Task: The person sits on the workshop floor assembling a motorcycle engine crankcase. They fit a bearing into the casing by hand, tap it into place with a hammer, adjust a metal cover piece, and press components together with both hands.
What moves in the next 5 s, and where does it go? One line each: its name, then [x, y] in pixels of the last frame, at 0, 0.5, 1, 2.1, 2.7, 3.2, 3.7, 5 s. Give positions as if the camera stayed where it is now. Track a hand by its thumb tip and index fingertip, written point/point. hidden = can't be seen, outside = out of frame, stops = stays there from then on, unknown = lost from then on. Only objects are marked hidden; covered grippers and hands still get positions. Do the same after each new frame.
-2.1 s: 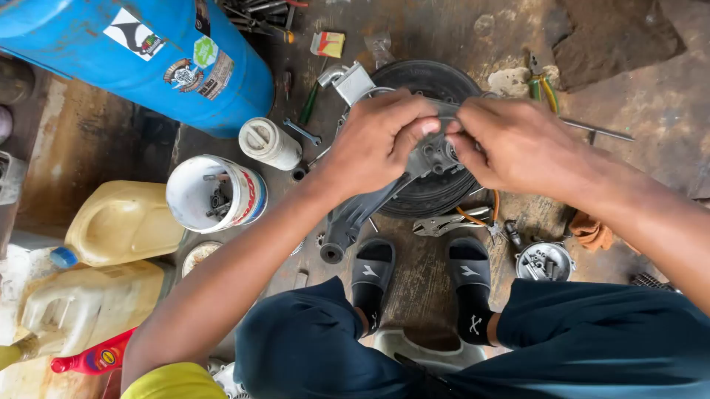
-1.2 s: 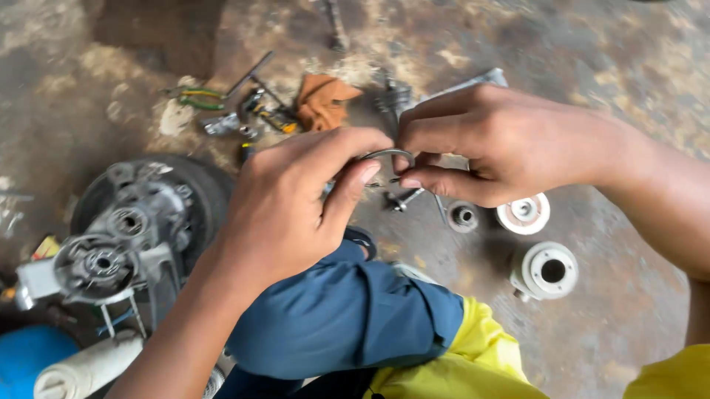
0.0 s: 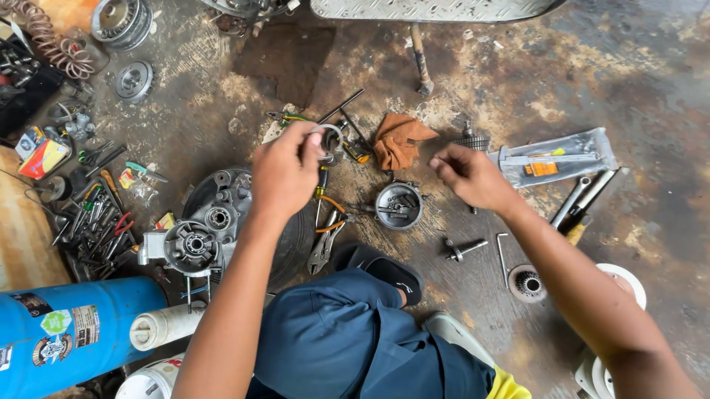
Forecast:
silver circlip ring: [327, 144] [317, 179] [332, 190] [268, 201] [221, 221] [224, 223] [209, 207] hidden
green-handled circlip pliers: hidden hidden [399, 163] [390, 159] [282, 205] [275, 204] [287, 211] [341, 181]
orange rag: [399, 141] [408, 134] [428, 123] [403, 130] stops
left hand: [318, 144]/[325, 136] [307, 181]/[312, 176] [323, 185]/[328, 182] [261, 205]/[260, 200] [217, 222]/[216, 217] [214, 222]/[212, 216] [223, 211]/[213, 203] [320, 217]/[321, 212]
right hand: [436, 173]/[434, 173] [413, 170]/[407, 168] [403, 157]/[400, 153] [388, 173]/[396, 151] [302, 213]/[289, 205] [297, 213]/[281, 205] [311, 232]/[292, 218] [350, 207]/[338, 200]

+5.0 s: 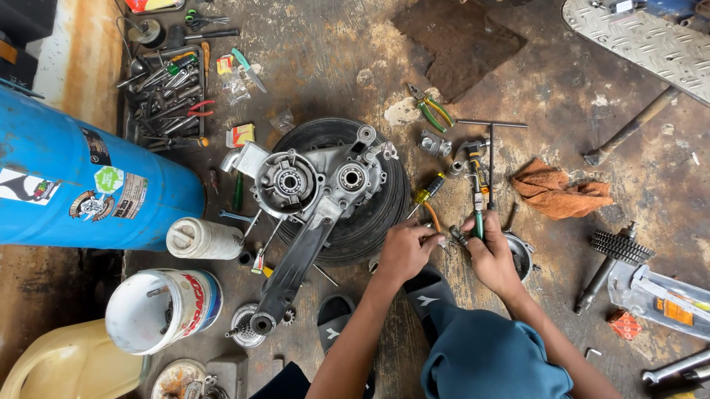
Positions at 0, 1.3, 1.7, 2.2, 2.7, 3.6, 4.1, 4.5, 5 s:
silver circlip ring: hidden [388, 202] [368, 197] [369, 197] [357, 185] [359, 180] stops
green-handled circlip pliers: [478, 213] [440, 198] [420, 215] [416, 212] [403, 203] [404, 197] stops
left hand: [438, 237]/[440, 232] [378, 198]/[380, 195] [354, 193]/[355, 189] [356, 191]/[359, 187] [342, 180]/[343, 174] [349, 174]/[348, 170] [350, 175]/[346, 167] [352, 176]/[348, 157] [353, 175]/[357, 159]
right hand: [471, 243]/[465, 231] [437, 218]/[427, 209] [433, 227]/[425, 216] [431, 224]/[425, 213] [422, 219]/[415, 205] [423, 217]/[414, 201] [422, 214]/[415, 200] [422, 212]/[416, 195] [420, 212]/[409, 182]

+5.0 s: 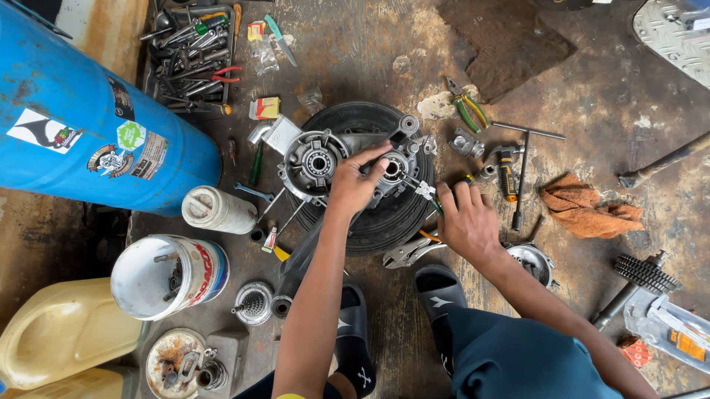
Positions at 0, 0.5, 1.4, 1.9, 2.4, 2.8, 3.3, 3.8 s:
right hand: [445, 212]/[441, 180] [445, 212]/[444, 182] [444, 214]/[442, 185] [447, 219]/[442, 179] [449, 215]/[439, 179] [449, 223]/[440, 188] [448, 227]/[438, 190] [437, 228]/[444, 182]

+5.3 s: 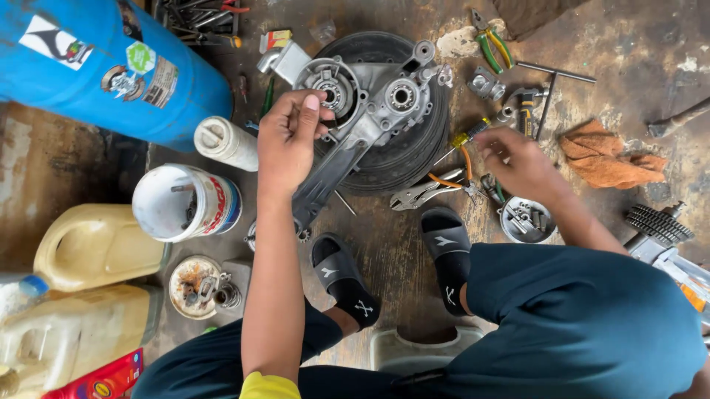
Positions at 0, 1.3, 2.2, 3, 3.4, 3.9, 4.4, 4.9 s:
green-handled circlip pliers: [494, 188] [523, 178] [492, 181] stops
T-handle socket wrench: [547, 100] [547, 100] [598, 101] [459, 124] [452, 136] [448, 140] [447, 135] [446, 128]
left hand: [312, 100]/[325, 99] [465, 190]/[461, 184] [467, 147]/[477, 144] [398, 95]/[407, 79] [378, 96]/[390, 77] stops
right hand: [489, 156]/[479, 141] [551, 194]/[546, 185] [547, 186]/[556, 171] [493, 195]/[489, 164] [503, 202]/[484, 168] [500, 203]/[477, 169] [495, 199]/[475, 166] [492, 192]/[477, 157]

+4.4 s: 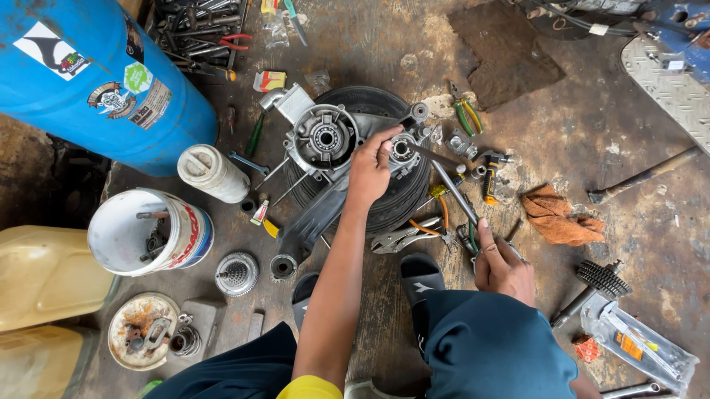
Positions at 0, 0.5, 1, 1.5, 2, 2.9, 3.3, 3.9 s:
T-handle socket wrench: [453, 188] [447, 182] [449, 181] [455, 182] [453, 184] [453, 182] [447, 190] [470, 191]
right hand: [488, 251]/[476, 219] [482, 244]/[473, 212] [486, 241]/[476, 208] [490, 244]/[481, 212] [485, 240]/[475, 210] [483, 239]/[474, 210] [470, 241]/[466, 214] [481, 246]/[486, 219]

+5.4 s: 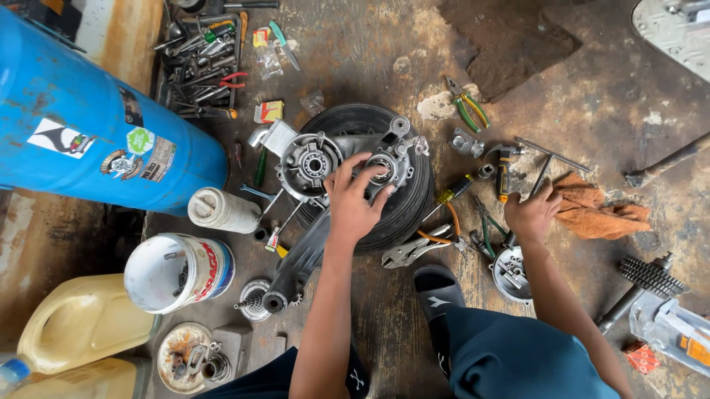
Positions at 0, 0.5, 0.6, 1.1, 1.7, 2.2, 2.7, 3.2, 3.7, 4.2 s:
T-handle socket wrench: [539, 182] [527, 194] stops
aluminium engine crankcase: [332, 178] [332, 178] [332, 178] [332, 178] [332, 178] [332, 178] [353, 184] [358, 185] [354, 190] [352, 192]
left hand: [389, 183]/[382, 171] [387, 161]/[386, 150] [387, 159]/[388, 152] [368, 143]/[372, 147] [266, 192]/[268, 193] [281, 216]/[282, 208] [297, 197]/[281, 189] [301, 179]/[294, 182] [308, 190]/[283, 186] [334, 228]/[291, 219]
right hand: [516, 196]/[542, 181] [445, 174]/[444, 158] [442, 177]/[441, 162] [450, 178]/[446, 163] [440, 164]/[437, 140] [418, 186]/[437, 169] [371, 211]/[397, 205] [352, 205]/[387, 204] [346, 203]/[380, 201] [345, 205]/[367, 203]

